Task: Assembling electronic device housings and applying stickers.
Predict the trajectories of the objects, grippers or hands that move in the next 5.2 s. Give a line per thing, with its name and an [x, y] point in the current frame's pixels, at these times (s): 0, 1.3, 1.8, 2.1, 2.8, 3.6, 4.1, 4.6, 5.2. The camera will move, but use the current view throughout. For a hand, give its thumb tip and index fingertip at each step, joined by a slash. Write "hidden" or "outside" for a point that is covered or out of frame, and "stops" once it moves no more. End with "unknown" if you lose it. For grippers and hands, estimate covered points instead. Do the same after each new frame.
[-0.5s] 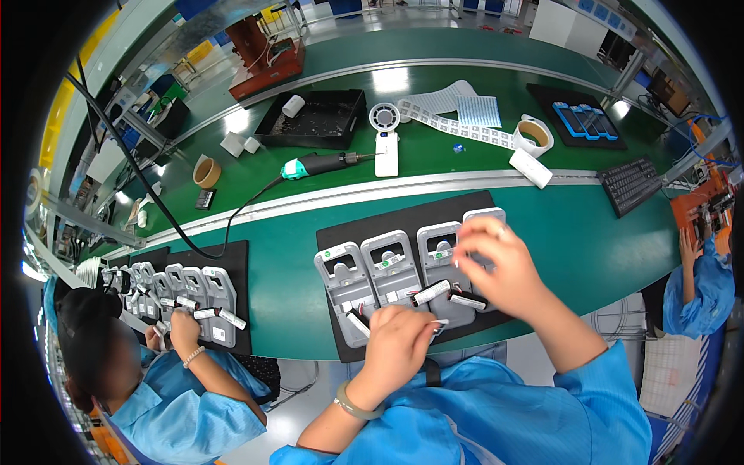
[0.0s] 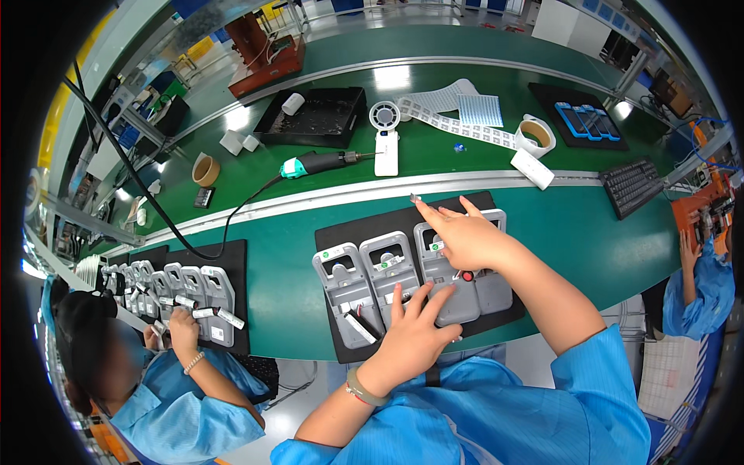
small sticker backing strip: hidden hidden hidden [456, 330] [471, 331] hidden hidden hidden hidden
small white label sticker: [414, 198] hidden [436, 241] [444, 256] stops
small white label sticker: hidden hidden hidden hidden [476, 315] [464, 249] [465, 249] hidden hidden
left hand: [449, 338]/[451, 333] [448, 322]/[451, 322] [444, 324]/[450, 321] [448, 329]/[448, 326] [469, 323]/[466, 319] [476, 313]/[482, 307] stops
right hand: [448, 249]/[420, 201] [438, 259]/[439, 258] [443, 251]/[437, 232] [467, 291]/[461, 268] [497, 308]/[498, 303] [472, 250]/[478, 249] [470, 252]/[476, 252] [477, 248]/[477, 250] [476, 245]/[474, 245]

